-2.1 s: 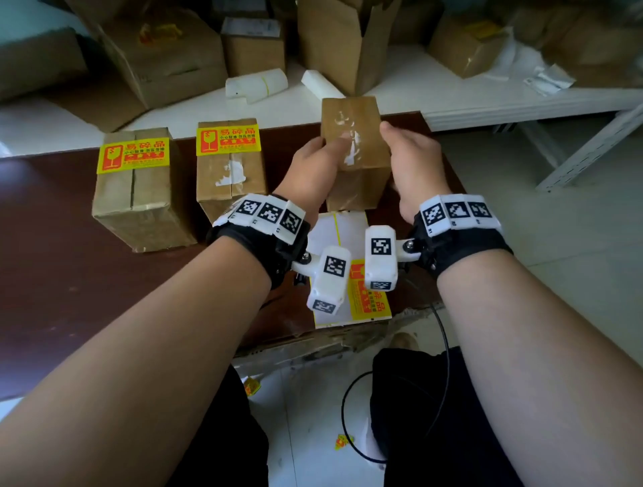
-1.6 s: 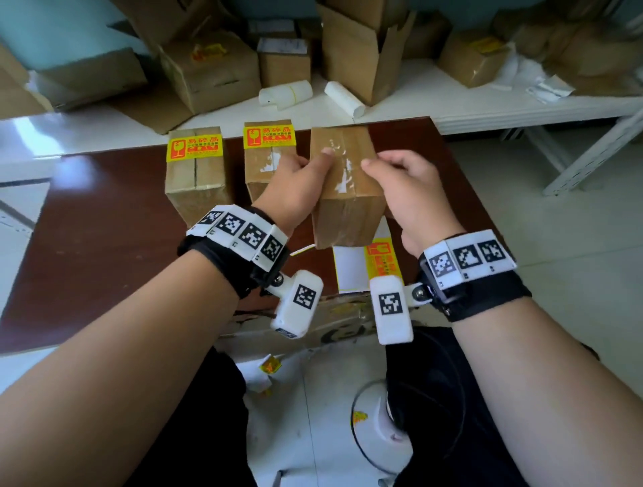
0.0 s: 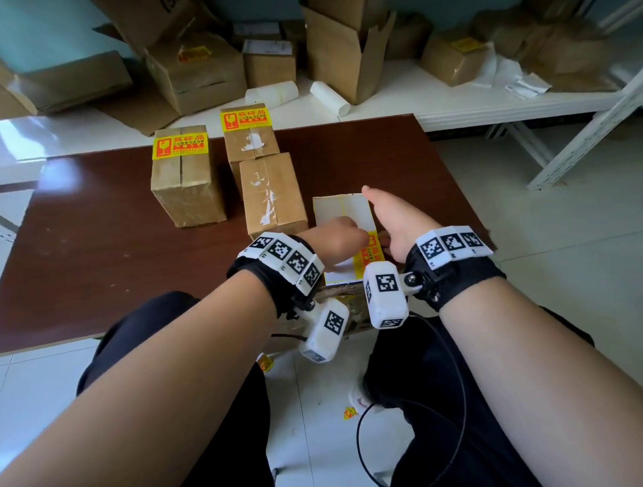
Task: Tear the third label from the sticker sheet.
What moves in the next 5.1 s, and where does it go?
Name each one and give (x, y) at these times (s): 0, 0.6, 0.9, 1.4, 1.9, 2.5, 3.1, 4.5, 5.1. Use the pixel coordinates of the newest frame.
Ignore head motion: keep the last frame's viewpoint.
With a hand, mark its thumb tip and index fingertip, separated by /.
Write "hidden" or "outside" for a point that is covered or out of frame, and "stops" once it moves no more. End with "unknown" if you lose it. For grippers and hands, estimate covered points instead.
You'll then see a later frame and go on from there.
white sticker backing sheet: (345, 231) (340, 226) (374, 184) (309, 148) (302, 121) (296, 117) (308, 115) (314, 104) (316, 122)
yellow fragile label: (370, 255) (358, 241) (376, 204) (333, 156) (326, 107) (304, 90) (313, 88) (300, 88) (301, 100)
left hand: (362, 238)/(361, 243) (356, 234)/(352, 234) (363, 196)/(364, 190) (301, 148)/(280, 136) (233, 108)/(225, 111) (293, 138)/(276, 108) (303, 132)/(297, 117) (300, 121)/(300, 116) (301, 122)/(297, 124)
right hand: (362, 187)/(372, 205) (356, 233)/(357, 223) (373, 193)/(366, 175) (340, 141)/(343, 125) (322, 137)/(326, 129) (318, 112)/(314, 112) (321, 124)/(322, 115) (312, 125)/(312, 120) (323, 133)/(331, 130)

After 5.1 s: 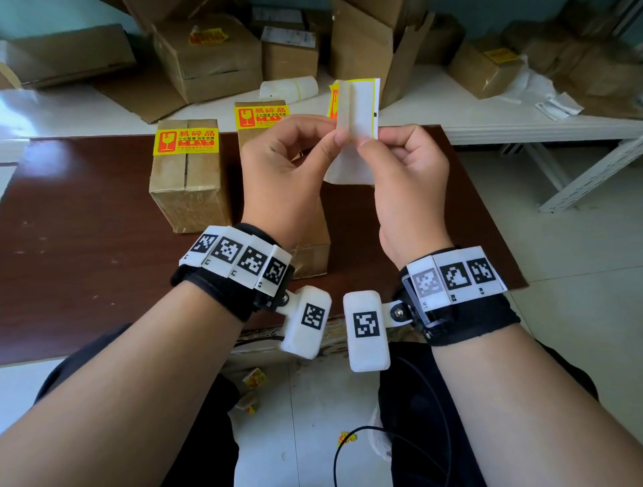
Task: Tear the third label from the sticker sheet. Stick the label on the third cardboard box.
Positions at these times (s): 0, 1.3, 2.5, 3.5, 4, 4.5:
cardboard box with torn white streak: (306, 233) (306, 233) (306, 233) (306, 233) (330, 227) (326, 223)
white sticker backing sheet: (355, 134) (384, 168) (417, 243) stops
yellow fragile label: (341, 105) (327, 114) (321, 140) (301, 167) (340, 162) (345, 156)
left hand: (338, 133)/(334, 134) (296, 129)/(303, 131) (305, 147)/(308, 143) (274, 169)/(266, 165) (316, 193)/(308, 154) (311, 196)/(295, 141)
right hand: (360, 146)/(371, 145) (406, 180)/(409, 156) (328, 153)/(322, 139) (322, 165)/(317, 167) (363, 165)/(356, 164) (361, 165)/(354, 162)

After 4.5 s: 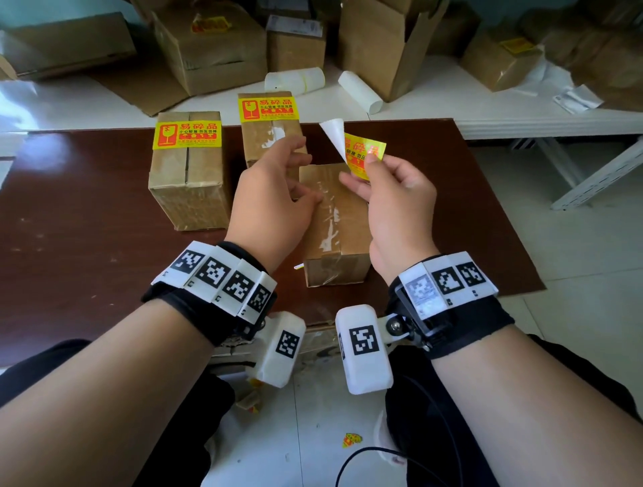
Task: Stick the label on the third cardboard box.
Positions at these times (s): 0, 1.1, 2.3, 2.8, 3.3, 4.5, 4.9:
yellow fragile label: (356, 151) (354, 155) (337, 157) (333, 156) (328, 149) (328, 157) (329, 166)
left hand: (319, 193)/(303, 135) (302, 209)/(305, 198) (316, 155)/(307, 170) (290, 154)/(293, 174) (303, 150)/(290, 149) (295, 150)/(291, 177) (299, 159)/(295, 181)
right hand: (373, 160)/(365, 156) (369, 162)/(360, 161) (357, 164)/(358, 159) (356, 161)/(353, 158) (353, 161)/(351, 154) (355, 159)/(372, 150) (353, 163)/(382, 150)

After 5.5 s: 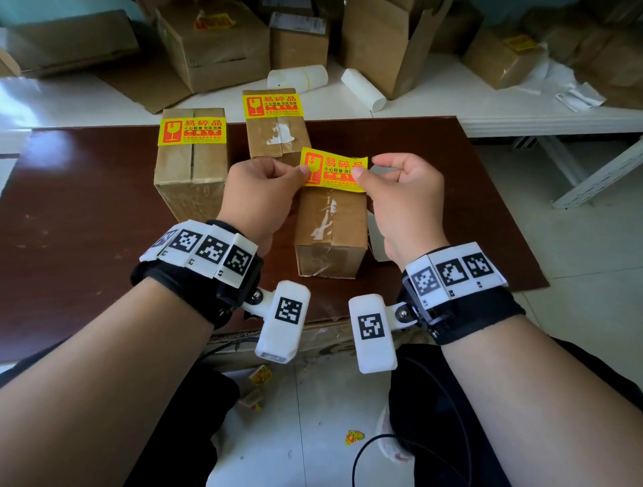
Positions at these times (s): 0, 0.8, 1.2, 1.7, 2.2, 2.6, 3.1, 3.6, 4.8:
cardboard box with torn white streak: (332, 217) (332, 217) (332, 217) (332, 217) (332, 217) (332, 217) (332, 217) (332, 217) (337, 205)
yellow fragile label: (334, 170) (332, 175) (333, 177) (332, 178) (331, 181) (332, 181) (330, 183) (330, 182) (336, 170)
left hand: (310, 166)/(302, 183) (310, 174)/(303, 189) (309, 175)/(305, 191) (310, 177)/(303, 190) (308, 176)/(302, 191) (308, 178)/(301, 190) (310, 179)/(298, 190) (308, 178)/(302, 186) (325, 176)/(315, 169)
right hand: (354, 168)/(371, 160) (355, 172)/(369, 163) (352, 173)/(369, 163) (352, 175)/(368, 164) (351, 175)/(367, 166) (350, 174)/(369, 165) (347, 174)/(368, 161) (347, 174)/(364, 159) (359, 176)/(355, 159)

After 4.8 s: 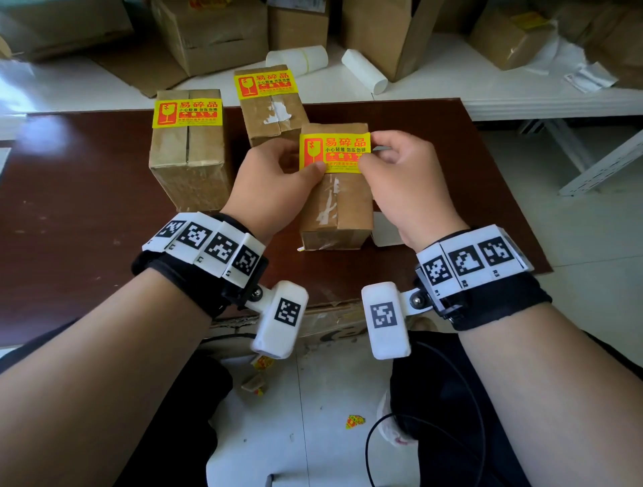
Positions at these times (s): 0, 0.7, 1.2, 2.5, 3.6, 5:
cardboard box with torn white streak: (336, 187) (337, 171) (344, 177) (362, 176) (355, 178) (349, 172)
yellow fragile label: (335, 152) (339, 148) (345, 154) (373, 149) (360, 149) (353, 150)
labeled cardboard box with white patch: (271, 106) (271, 106) (271, 106) (274, 110) (264, 137) (264, 130)
left hand: (323, 158)/(314, 152) (298, 148)/(314, 134) (307, 132)/(312, 142) (265, 142)/(278, 122) (305, 164)/(266, 129) (338, 130)/(325, 122)
right hand: (359, 158)/(355, 141) (377, 134)/(370, 117) (357, 128)/(369, 117) (332, 170)/(408, 108) (324, 167)/(395, 107) (358, 140)/(391, 113)

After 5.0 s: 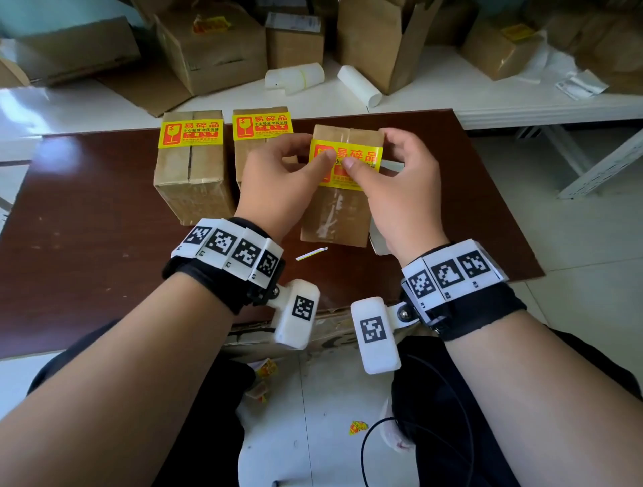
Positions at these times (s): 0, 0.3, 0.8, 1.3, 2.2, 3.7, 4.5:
cardboard box with torn white streak: (342, 186) (337, 188) (335, 188) (332, 185) (347, 181) (351, 194) (348, 184)
left hand: (330, 147)/(318, 139) (341, 152)/(301, 121) (299, 136)/(303, 135) (303, 130)/(307, 139) (316, 167)/(315, 136) (324, 145)/(315, 158) (317, 157)/(322, 146)
right hand: (348, 156)/(380, 129) (345, 156)/(371, 128) (377, 144)/(374, 131) (366, 141)/(371, 126) (371, 161)/(382, 130) (376, 152)/(382, 135) (379, 163)/(385, 135)

